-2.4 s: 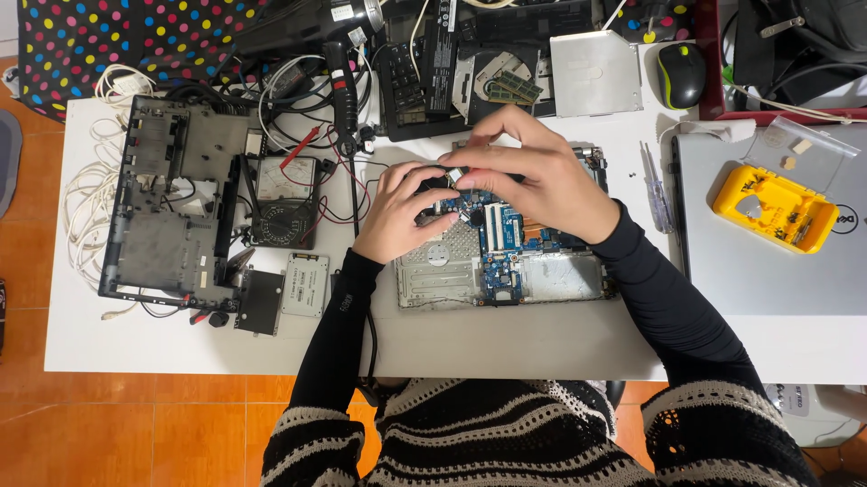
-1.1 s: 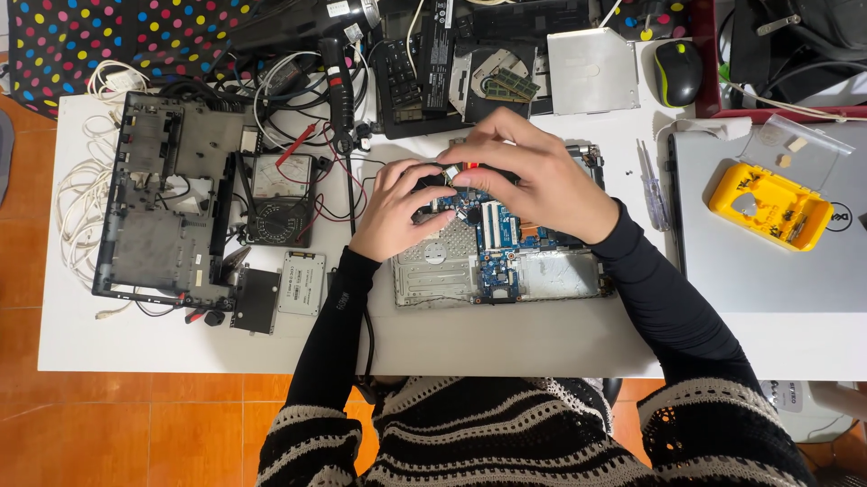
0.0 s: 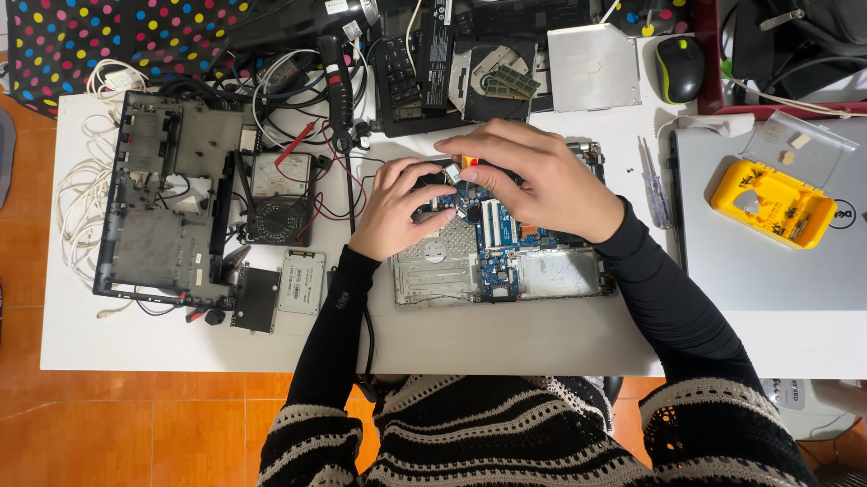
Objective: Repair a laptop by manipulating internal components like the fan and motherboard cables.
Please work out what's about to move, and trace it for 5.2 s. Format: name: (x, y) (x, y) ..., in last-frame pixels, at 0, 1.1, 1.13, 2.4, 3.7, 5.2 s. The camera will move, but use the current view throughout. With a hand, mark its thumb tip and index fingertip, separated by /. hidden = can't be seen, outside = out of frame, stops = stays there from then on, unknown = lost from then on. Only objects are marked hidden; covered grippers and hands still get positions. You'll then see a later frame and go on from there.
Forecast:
yellow and red screwdriver: (469, 164) (474, 166) (474, 165) (469, 167) (473, 158) (474, 147)
right hand: (464, 175)/(444, 146) (475, 171)/(444, 144) (476, 171)/(444, 144) (460, 187)/(446, 157) (466, 171)/(447, 136) (475, 161)/(463, 122)

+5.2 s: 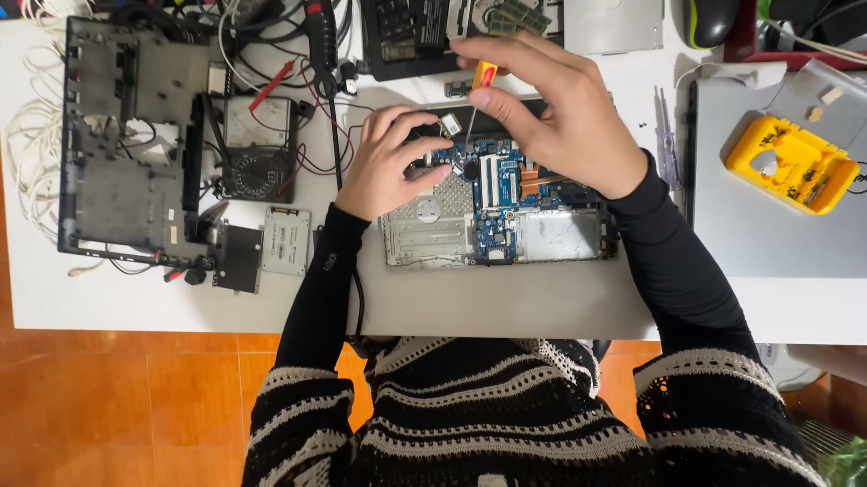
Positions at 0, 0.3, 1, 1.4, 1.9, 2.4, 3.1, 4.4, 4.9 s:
yellow and red screwdriver: (481, 84) (477, 86) (484, 73) (532, 63) hidden hidden hidden hidden hidden
left hand: (446, 172)/(445, 149) (448, 175)/(439, 132) (452, 175)/(443, 148) (446, 161)/(438, 152) (537, 143)/(539, 131) (634, 105)/(634, 103) (625, 111)/(626, 105) (517, 202)/(529, 90) (466, 145)/(473, 44)
right hand: (481, 102)/(469, 51) (475, 100)/(465, 61) (478, 87)/(474, 41) (530, 70)/(536, 54) outside outside outside unknown

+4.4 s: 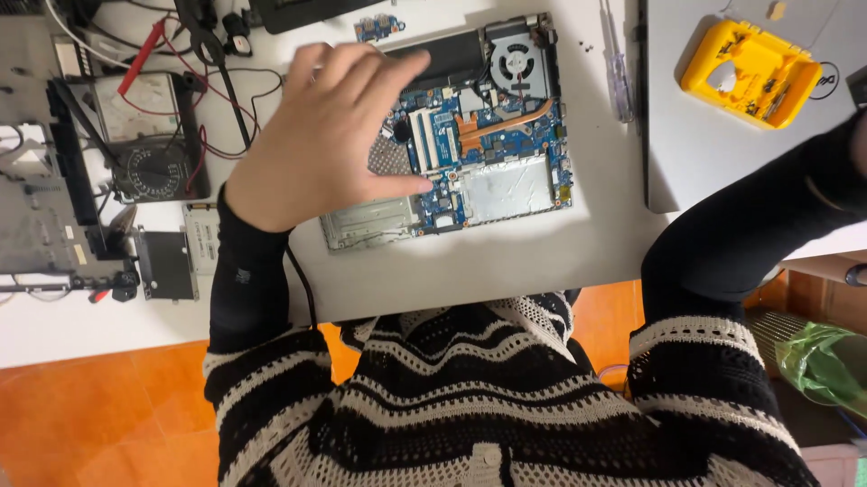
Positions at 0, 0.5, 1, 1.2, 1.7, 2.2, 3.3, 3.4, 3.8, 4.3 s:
yellow and red screwdriver: hidden hidden (673, 179) (655, 183) (619, 179) (602, 127) stops
left hand: (427, 190)/(409, 62) (352, 138)/(317, 18) (282, 127)/(266, 81) (294, 119)/(287, 79) (434, 185)/(425, 65) (447, 185)/(437, 84) (438, 191)/(448, 95) stops

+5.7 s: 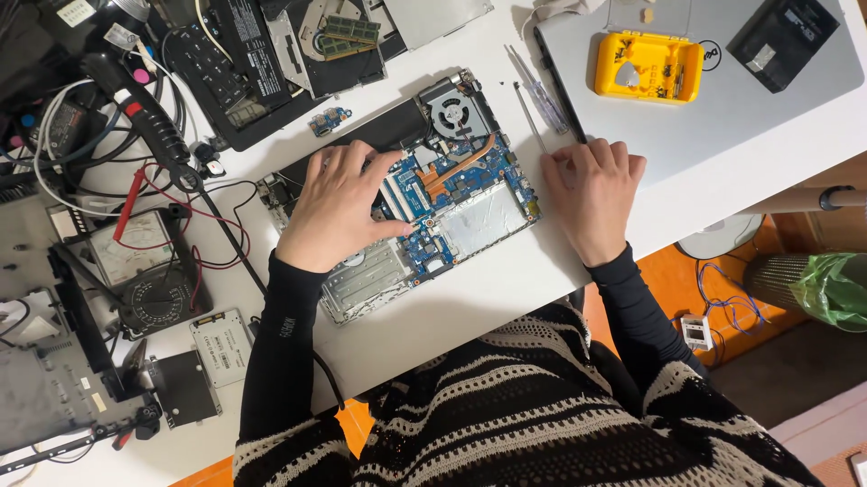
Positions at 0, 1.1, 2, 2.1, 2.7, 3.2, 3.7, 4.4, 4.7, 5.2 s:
left hand: (408, 231)/(395, 152) (514, 99)/(501, 83) (507, 96)/(484, 63) (502, 92)/(481, 60) (502, 84)/(479, 64) (460, 71)/(443, 62) (415, 215)/(374, 153) (378, 217)/(355, 168) (410, 250)/(372, 168) (434, 250)/(396, 168)
right hand: (548, 159)/(561, 163) (545, 164)/(558, 172) (548, 167)/(562, 174) (549, 167)/(562, 173) (554, 169)/(566, 176) (552, 165)/(565, 164) (484, 152)/(491, 143) (408, 138)/(414, 127) (409, 163)/(409, 151) (432, 168)/(430, 154)

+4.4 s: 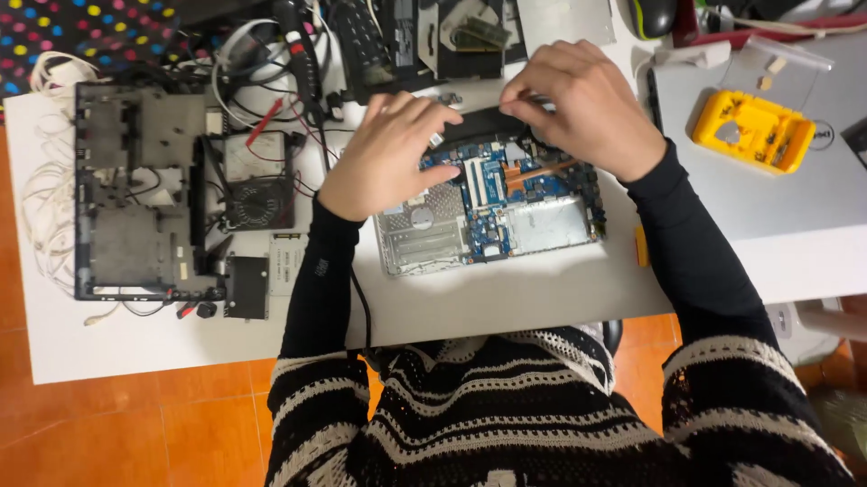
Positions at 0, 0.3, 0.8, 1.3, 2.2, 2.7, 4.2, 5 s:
left hand: (456, 175)/(452, 125) (470, 218)/(461, 134) (489, 229)/(479, 144) (494, 228)/(480, 144) (495, 230)/(480, 152) (494, 231)/(478, 156) (494, 234)/(484, 152) (495, 232)/(485, 151)
right hand: (508, 110)/(517, 102) (497, 137)/(500, 126) (513, 151)/(514, 139) (511, 147)/(516, 134) (512, 149)/(517, 141) (514, 144)/(519, 138) (524, 152)/(523, 147) (524, 148)/(522, 139)

